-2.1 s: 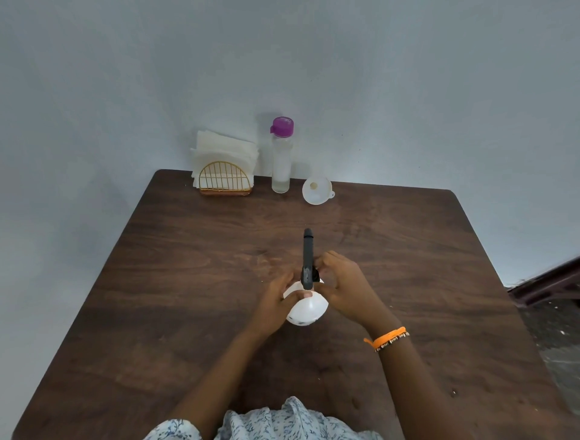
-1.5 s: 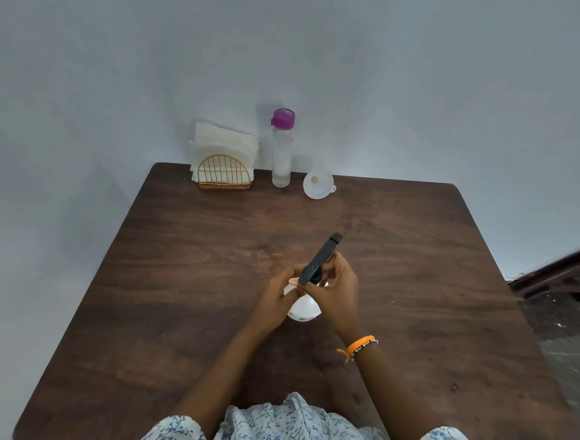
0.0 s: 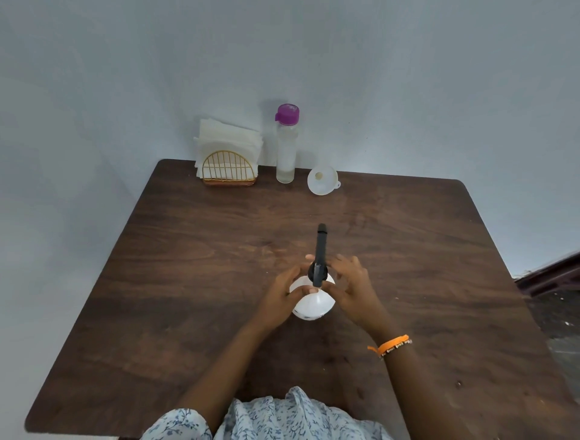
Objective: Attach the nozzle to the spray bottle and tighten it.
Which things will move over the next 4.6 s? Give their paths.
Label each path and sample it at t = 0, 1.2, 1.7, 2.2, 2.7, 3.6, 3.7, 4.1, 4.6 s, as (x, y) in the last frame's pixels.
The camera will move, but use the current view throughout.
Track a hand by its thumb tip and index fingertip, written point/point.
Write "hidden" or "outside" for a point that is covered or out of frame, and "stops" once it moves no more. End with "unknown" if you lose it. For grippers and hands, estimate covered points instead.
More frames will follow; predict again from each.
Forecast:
black trigger spray nozzle: (320, 257) (315, 251) (308, 259) (321, 253) (322, 253) (313, 252) (319, 253) (325, 247) (313, 253)
left hand: (317, 285)/(322, 270) (317, 285)/(315, 268) (309, 284)/(310, 269) (316, 284)/(314, 272) (306, 282)/(310, 267) (303, 284)/(307, 273) (302, 284)/(310, 274) (316, 283)/(313, 268) (314, 282)/(313, 270)
right hand: (315, 277)/(307, 260) (319, 276)/(316, 254) (301, 278)/(311, 266) (313, 279)/(310, 265) (294, 271)/(320, 267) (293, 274)/(311, 259) (294, 274)/(316, 262) (318, 268)/(322, 263) (312, 274)/(317, 268)

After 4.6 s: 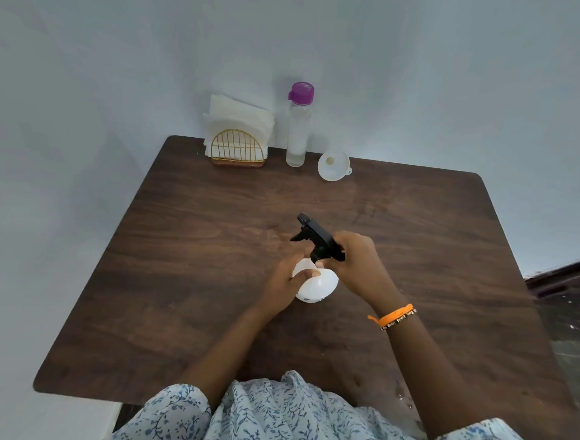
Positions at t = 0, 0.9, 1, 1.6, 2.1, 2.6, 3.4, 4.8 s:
black trigger spray nozzle: (319, 239) (320, 237) (323, 237) (323, 239) (330, 241) (324, 240) (330, 241) (332, 238)
left hand: (319, 269)/(318, 256) (315, 266)/(315, 251) (317, 266)/(315, 250) (311, 269)/(315, 257) (317, 270)/(315, 259) (314, 267)/(314, 256) (313, 269)/(314, 258) (320, 266)/(326, 247)

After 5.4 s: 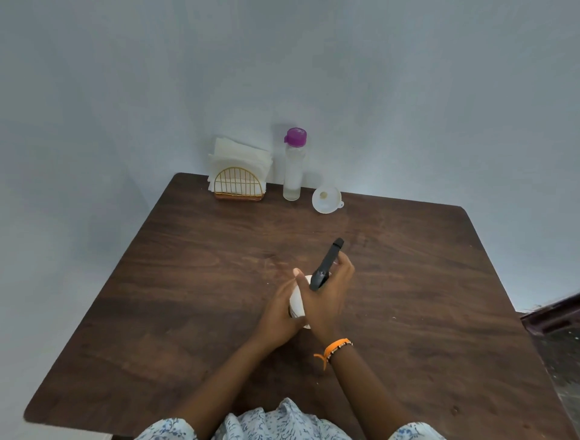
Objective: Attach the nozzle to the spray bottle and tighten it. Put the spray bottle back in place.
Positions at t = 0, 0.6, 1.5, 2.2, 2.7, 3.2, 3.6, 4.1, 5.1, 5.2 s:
white plastic spray bottle: (300, 302) (282, 348) (294, 357) (367, 373) (390, 357) (393, 245) (378, 198) (369, 201) stops
black trigger spray nozzle: (326, 264) (262, 268) (300, 273) (396, 298) (420, 280) (417, 196) (403, 163) (382, 165) stops
left hand: (316, 313)/(309, 279) (229, 307)/(235, 302) (262, 303)/(272, 302) (335, 315)/(346, 317) (344, 310)/(353, 312) (354, 270)/(361, 274) (353, 239)/(360, 240) (344, 221)/(352, 218) (304, 223)/(312, 219) (286, 222)/(293, 217)
right hand: (295, 269)/(327, 252) (245, 288)/(247, 283) (282, 283)/(281, 285) (370, 298)/(371, 304) (399, 281)/(397, 280) (395, 210)/(414, 205) (384, 170)/(396, 167) (369, 175)/(376, 168) (323, 219)/(325, 212) (304, 216)/(306, 209)

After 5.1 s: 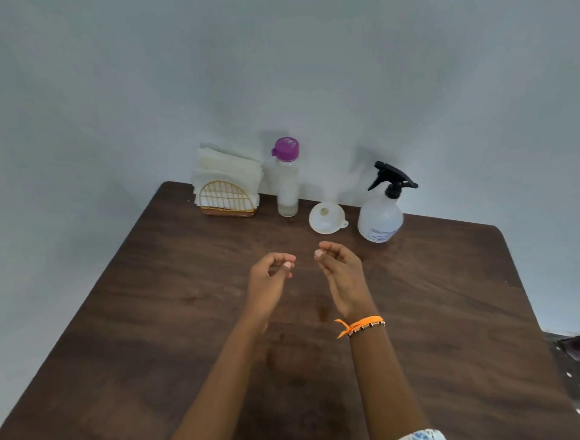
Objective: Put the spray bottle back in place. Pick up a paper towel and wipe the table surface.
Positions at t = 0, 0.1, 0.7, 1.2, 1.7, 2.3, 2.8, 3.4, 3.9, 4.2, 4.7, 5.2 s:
white paper towel: hidden hidden hidden (220, 179) (221, 179) (210, 168) (194, 265) (211, 331) (202, 324) (190, 294) (183, 289) (192, 284)
left hand: (289, 262)/(297, 259) (267, 260)/(275, 256) (206, 216)/(211, 211) (216, 208)/(222, 205) (217, 203)/(222, 199) (209, 205)/(216, 198) (196, 269)/(194, 255) (195, 348)/(194, 335) (193, 332)/(191, 325) (163, 333)/(160, 320) (150, 341)/(153, 326) (140, 353)/(144, 336)
right hand: (314, 255)/(317, 246) (291, 252)/(292, 244) (239, 190)/(237, 184) (244, 180)/(247, 172) (243, 177)/(246, 177) (245, 155)/(228, 142) (220, 264)/(208, 250) (218, 330)/(216, 332) (214, 324)/(207, 319) (189, 296)/(186, 294) (192, 305)/(178, 293) (194, 301)/(186, 284)

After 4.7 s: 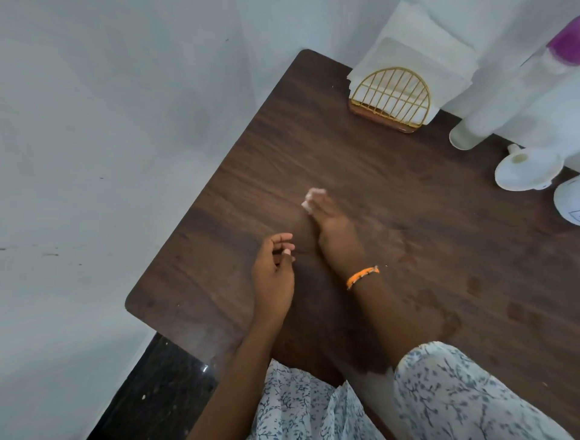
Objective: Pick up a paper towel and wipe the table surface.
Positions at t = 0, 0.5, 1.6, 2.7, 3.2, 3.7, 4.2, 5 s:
white paper towel: (313, 200) (323, 198) (335, 201) (390, 215) (342, 226) (406, 293) (571, 366) (530, 323)
left hand: (284, 249)/(291, 235) (272, 257)/(283, 244) (265, 262)/(277, 242) (278, 255)/(287, 239) (288, 256)/(298, 239) (353, 277)/(374, 268) (489, 335)/(518, 341) (478, 320)/(509, 321)
right hand: (323, 222)/(307, 202) (326, 219)/(317, 195) (336, 205)/(333, 197) (394, 229)/(382, 213) (350, 230)/(339, 220) (412, 295)/(404, 291) (563, 371)/(572, 353) (530, 337)/(522, 318)

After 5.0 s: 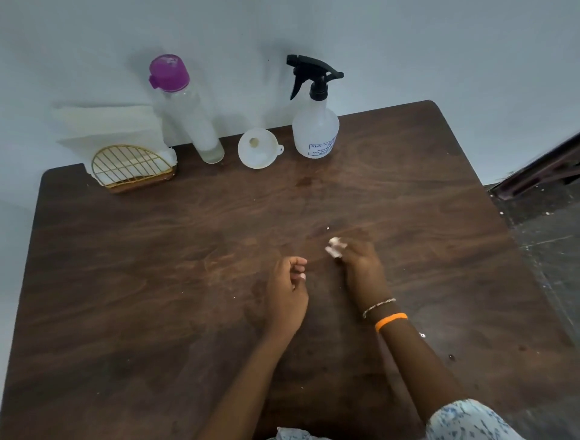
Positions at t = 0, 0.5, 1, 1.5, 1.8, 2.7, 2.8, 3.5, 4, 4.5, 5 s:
white paper towel: (334, 247) (301, 268) (331, 274) (258, 283) (305, 259) (353, 228) (345, 229) (379, 224) (318, 321) (393, 247) (397, 278)
left hand: (298, 276)/(307, 262) (268, 266)/(278, 256) (269, 273)/(281, 260) (238, 284)/(246, 267) (245, 287)/(253, 270) (251, 287)/(263, 272) (250, 287)/(263, 272) (267, 291)/(284, 280) (265, 297)/(280, 284) (285, 301)/(302, 291) (296, 313)/(316, 305)
right hand: (341, 255)/(331, 246) (305, 275)/(298, 273) (342, 289)/(327, 275) (263, 292)/(255, 281) (309, 265)/(303, 266) (363, 233)/(353, 225) (353, 242)/(346, 232) (383, 228)/(383, 226) (324, 328)/(321, 327) (400, 252)/(396, 247) (407, 282)/(395, 278)

